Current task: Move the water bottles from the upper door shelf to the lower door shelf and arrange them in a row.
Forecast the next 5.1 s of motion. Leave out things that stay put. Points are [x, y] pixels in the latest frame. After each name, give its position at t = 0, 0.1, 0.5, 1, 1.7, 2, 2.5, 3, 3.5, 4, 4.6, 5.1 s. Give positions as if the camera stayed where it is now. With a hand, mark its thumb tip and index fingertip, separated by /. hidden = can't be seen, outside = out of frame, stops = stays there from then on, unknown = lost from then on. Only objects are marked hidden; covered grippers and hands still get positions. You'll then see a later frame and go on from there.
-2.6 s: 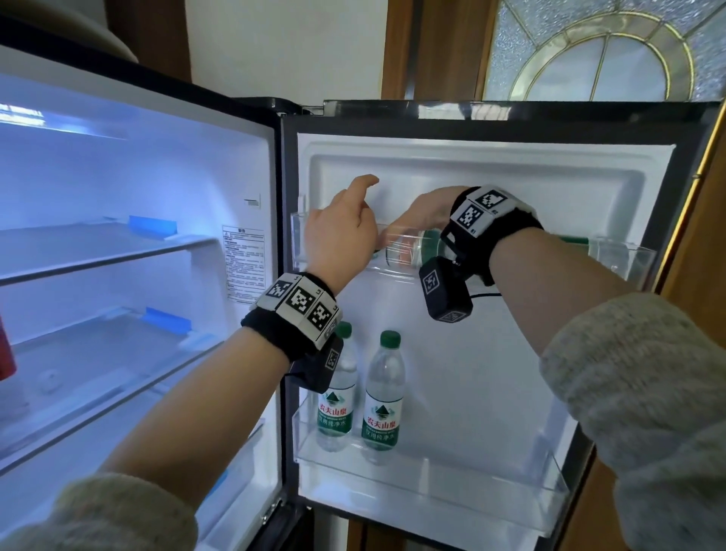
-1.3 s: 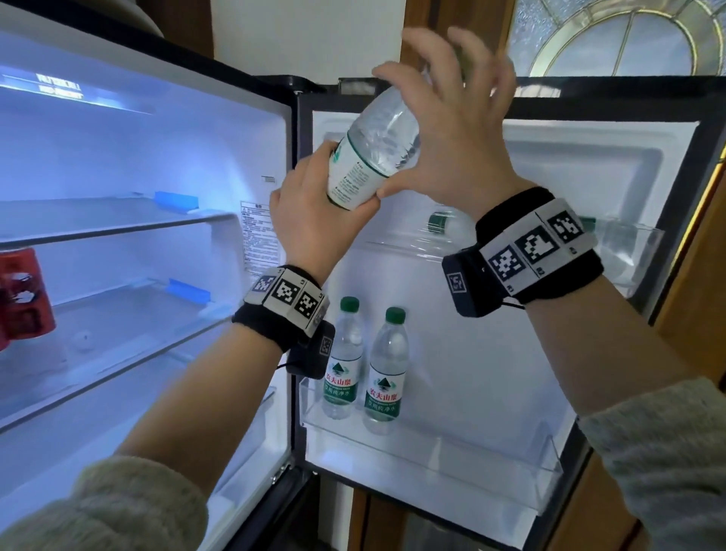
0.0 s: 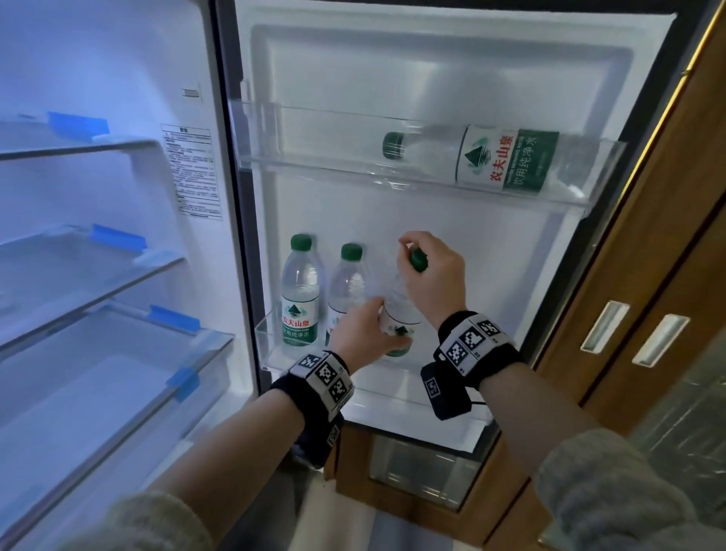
green-capped water bottle: [402, 315] [399, 316] [391, 317] [385, 316] [389, 310] stops
green-capped water bottle: [490, 158] [490, 158] [490, 158] [490, 158] [490, 158] [490, 158] [490, 158] [470, 128] [476, 117] [501, 37] outside [342, 212]
refrigerator door: [425, 222] [425, 222] [425, 222] [425, 222] [425, 222] [425, 222] [418, 210] [414, 214] [411, 219] [408, 222] [429, 220] [429, 220]
left hand: [413, 338]/[393, 316] [410, 341]/[390, 314] [402, 332]/[382, 314] [393, 329]/[360, 345] [395, 309]/[384, 327] [418, 206]/[419, 223] [383, 103]/[376, 142] [386, 105]/[373, 147] [386, 102]/[374, 145] [391, 105]/[382, 137] [394, 72]/[327, 23] [372, 230]/[338, 206]
right hand: [403, 247]/[400, 243] [399, 251]/[395, 247] [390, 255]/[389, 253] [380, 274]/[397, 250] [384, 250]/[381, 239] [420, 112]/[413, 109] [403, 148]/[436, 133] [418, 167]/[427, 151] [419, 145]/[440, 117] [452, 21]/outside outside [313, 160]/[336, 141]

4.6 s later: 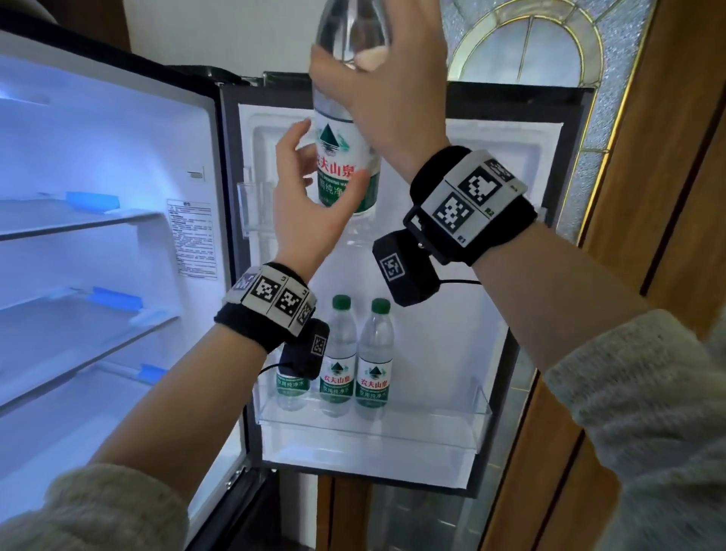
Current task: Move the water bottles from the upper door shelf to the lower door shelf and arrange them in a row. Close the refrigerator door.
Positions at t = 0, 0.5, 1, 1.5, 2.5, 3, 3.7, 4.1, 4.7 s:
green-capped water bottle: [347, 119] [324, 274] [397, 326] [422, 343] [408, 354] [407, 364] stops
refrigerator door: [386, 284] [386, 284] [386, 284] [386, 284] [386, 284] [384, 273] [376, 298] [424, 385] outside
left hand: [362, 167]/[310, 131] [352, 288]/[323, 267] [422, 339]/[393, 310] [441, 361]/[420, 332] [375, 349]/[391, 322] [384, 402]/[392, 388] [379, 430]/[373, 427] [437, 537]/[423, 539] outside
right hand: [317, 46]/[354, 28] [300, 231]/[320, 215] [379, 294]/[393, 283] [411, 326]/[422, 304] [405, 335]/[415, 306] [412, 354]/[433, 329] [438, 404]/[432, 384] [435, 511]/[409, 486] outside

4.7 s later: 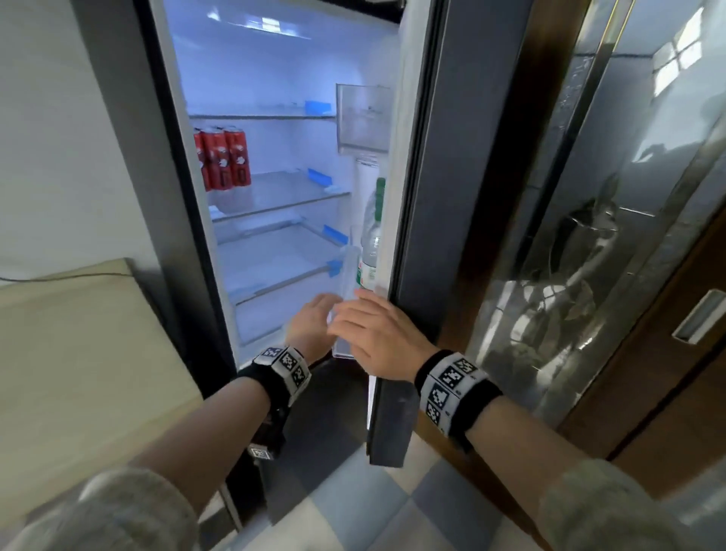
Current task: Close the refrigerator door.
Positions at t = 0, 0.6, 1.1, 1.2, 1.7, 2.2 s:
refrigerator door: [425, 204] [326, 178] [299, 157] stops
left hand: [342, 321]/[343, 311] [215, 274]/[212, 254] [243, 264]/[180, 211] [237, 261]/[177, 211] [223, 249]/[180, 209] [220, 246]/[182, 208]
right hand: [359, 335]/[335, 332] [245, 330]/[245, 341] [194, 317]/[199, 322] [211, 324]/[215, 321] [196, 314]/[208, 312] [197, 304]/[213, 311]

